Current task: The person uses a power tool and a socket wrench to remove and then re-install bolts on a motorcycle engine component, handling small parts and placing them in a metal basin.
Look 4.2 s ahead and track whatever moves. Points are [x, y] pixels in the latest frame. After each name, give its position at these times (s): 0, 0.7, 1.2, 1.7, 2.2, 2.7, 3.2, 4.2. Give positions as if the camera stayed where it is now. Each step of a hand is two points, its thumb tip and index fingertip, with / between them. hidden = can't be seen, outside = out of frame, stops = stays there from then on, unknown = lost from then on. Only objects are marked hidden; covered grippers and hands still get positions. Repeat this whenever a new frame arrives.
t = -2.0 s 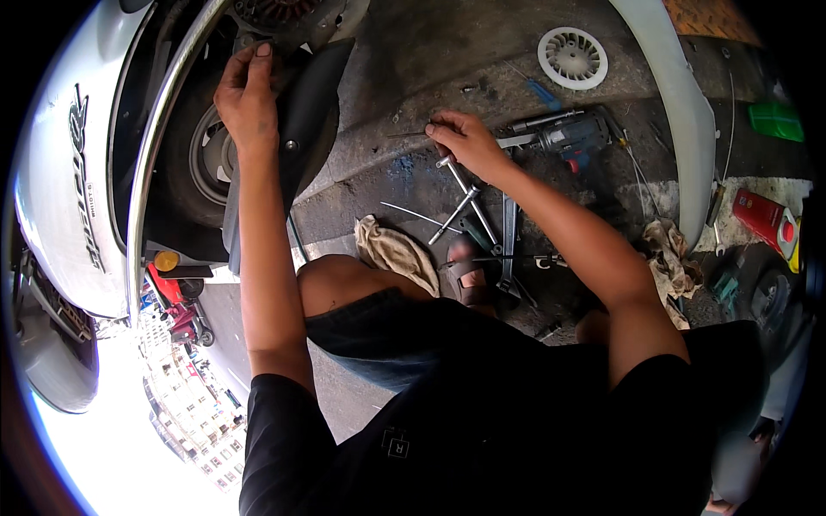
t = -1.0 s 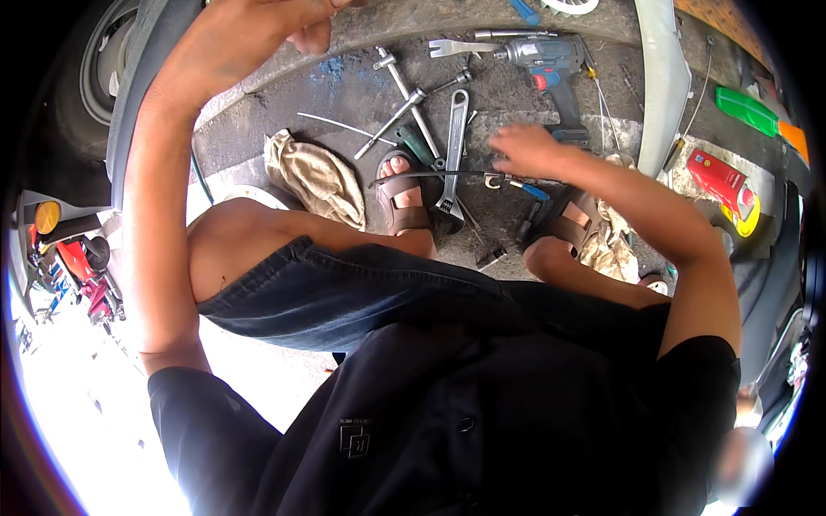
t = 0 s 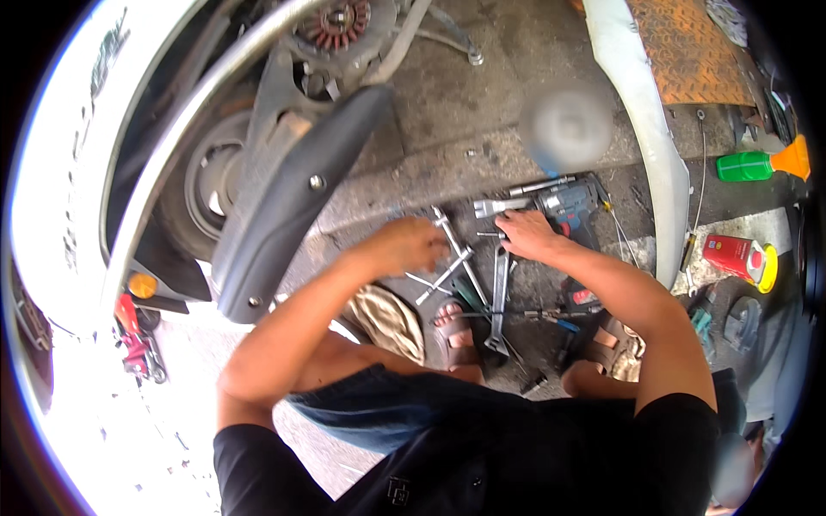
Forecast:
left hand: [447, 252]/[440, 251] [360, 107]/[350, 84] [355, 104]/[342, 86] [352, 104]/[338, 90] [351, 104]/[337, 90] [350, 101]/[336, 90] [359, 85]/[338, 75] [448, 255]/[441, 254]
right hand: [504, 240]/[501, 221] [389, 34]/[395, 17] [386, 35]/[383, 20] [381, 35]/[388, 15] [381, 39]/[386, 18] [380, 40]/[385, 24] [381, 28]/[391, 7] [599, 237]/[612, 230]

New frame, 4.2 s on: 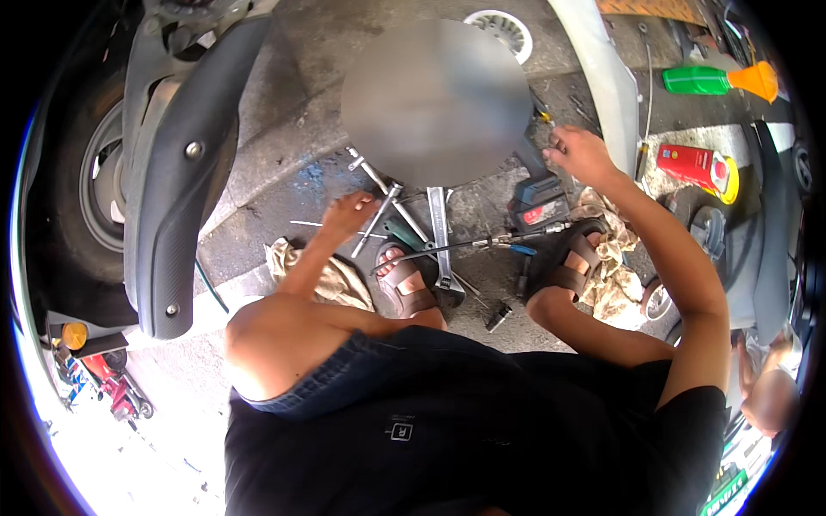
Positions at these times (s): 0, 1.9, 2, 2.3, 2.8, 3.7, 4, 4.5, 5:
sliding T-handle socket wrench: [388, 193] [316, 199] [335, 198] [343, 169] outside outside outside outside outside
air blow gun with hose: [497, 241] [646, 125] [697, 153] [638, 178] [634, 174] [628, 167] stops
left hand: [379, 200]/[371, 201] [327, 195]/[325, 192] [344, 202]/[340, 191] [354, 173]/[354, 161] [506, 29]/[502, 28] [431, 13]/outside [421, 6]/outside outside outside
right hand: [544, 155]/[556, 147] [636, 137]/[638, 111] [692, 156]/[700, 135] [644, 185]/[644, 166] [444, 133]/[434, 121] [380, 236]/[375, 233] [380, 244]/[376, 241] [374, 252]/[373, 248] [388, 243]/[386, 227]

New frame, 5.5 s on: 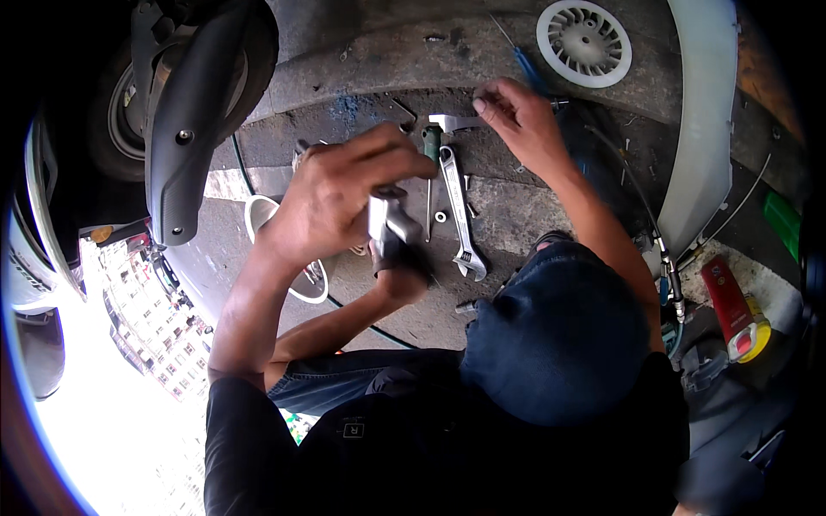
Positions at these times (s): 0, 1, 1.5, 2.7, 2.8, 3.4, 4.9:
sliding T-handle socket wrench: [385, 213] [398, 150] hidden [297, 198] [291, 198] [313, 237] hidden
stained crumpled rag: [625, 304] [625, 304] [587, 300] [629, 261] stops
left hand: [401, 183]/[420, 163] [400, 171]/[397, 167] [406, 160]/[411, 145] [307, 199]/[307, 195] [298, 203]/[295, 203] [320, 245]/[318, 246] [279, 207]/[273, 209]
right hand: [477, 105]/[482, 96] [541, 234]/[546, 229] [584, 335]/[592, 333] [524, 219]/[524, 212] [525, 218]/[525, 211] [529, 227]/[531, 220] [494, 263]/[484, 256]

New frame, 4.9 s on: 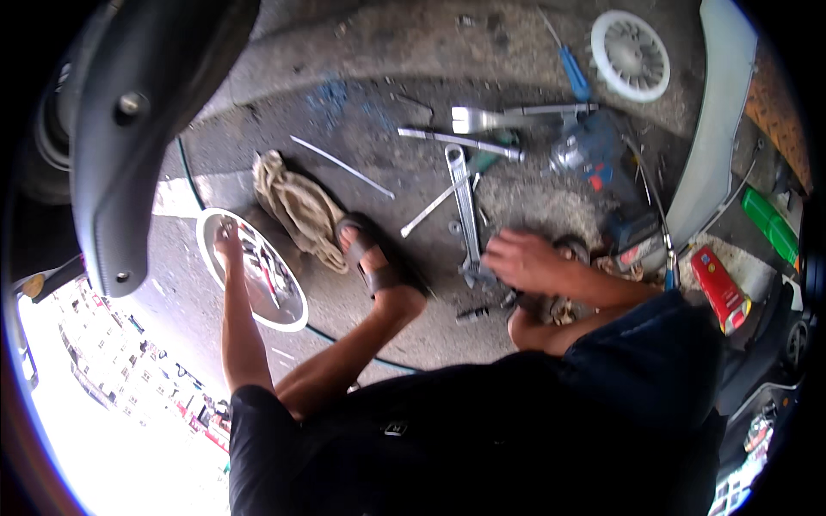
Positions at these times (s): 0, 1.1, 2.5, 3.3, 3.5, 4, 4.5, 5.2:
adjustable wrench: [466, 214] [539, 174] outside outside hidden outside outside outside
left hand: [235, 222]/[228, 224] [659, 35]/[631, 15] unknown
right hand: [503, 271]/[492, 264] [553, 159]/[542, 143] unknown

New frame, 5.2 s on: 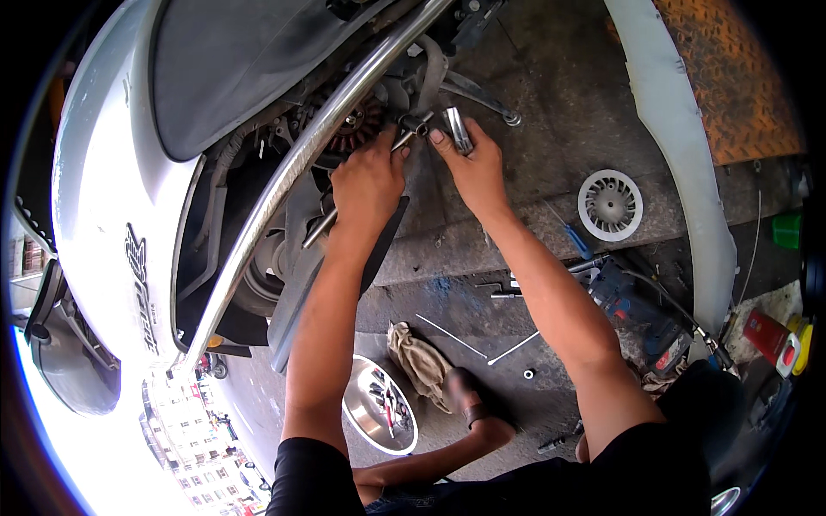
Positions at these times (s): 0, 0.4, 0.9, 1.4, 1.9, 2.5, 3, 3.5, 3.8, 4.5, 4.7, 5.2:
sliding T-handle socket wrench: [369, 178] [368, 178] [370, 177] [371, 176] [379, 173] [383, 169] [410, 232] [505, 252] [487, 194] [465, 144] [460, 138] [468, 128]
adjustable wrench: [465, 152] [459, 182] [455, 178] [458, 173] [501, 230] [500, 256] stops
left hand: [404, 150]/[392, 130] [398, 151]/[388, 131] [399, 151]/[389, 133] [400, 152]/[390, 133] [413, 153]/[406, 138] [375, 181]/[373, 158] [391, 275]/[390, 244] [458, 352]/[470, 331] [451, 302]/[458, 289] [416, 329]/[421, 309] [458, 309]/[460, 280] [509, 147]/[482, 133]
right hand: [432, 134]/[446, 128] [429, 161]/[435, 168] [424, 159]/[427, 162] [431, 155]/[435, 160] [481, 174]/[507, 158] [448, 130]/[448, 123] [451, 148]/[431, 163] [482, 185]/[486, 176] [452, 140]/[470, 119] [432, 110]/[441, 77] [428, 111]/[439, 87] [427, 116]/[437, 88]

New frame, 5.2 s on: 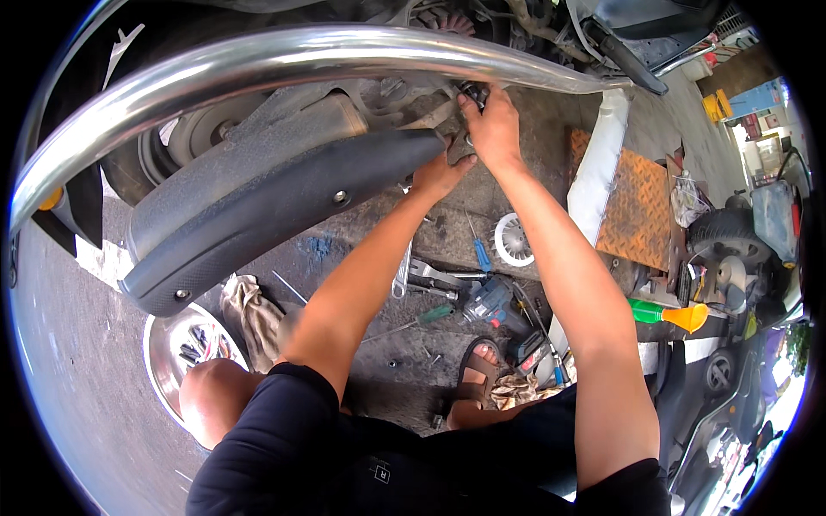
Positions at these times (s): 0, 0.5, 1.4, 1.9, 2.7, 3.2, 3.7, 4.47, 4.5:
sliding T-handle socket wrench: [462, 126] [460, 131] [452, 128] [441, 127] [430, 125] [430, 125] [432, 125] [437, 122] [439, 123]
left hand: [470, 160]/[448, 135] [456, 151]/[445, 154] [449, 154]/[430, 158] [442, 151]/[430, 158] [432, 142]/[425, 157] [430, 141]/[428, 151] [435, 142]/[431, 152] [431, 138]/[419, 152] [435, 139]/[422, 151]
right hand: [463, 97]/[483, 87] [466, 102]/[482, 99] [466, 96]/[486, 89] [449, 91]/[478, 89] [443, 95]/[454, 98] [444, 94]/[457, 90] [443, 94]/[454, 97] [452, 85]/[462, 83] [461, 87]/[471, 82]

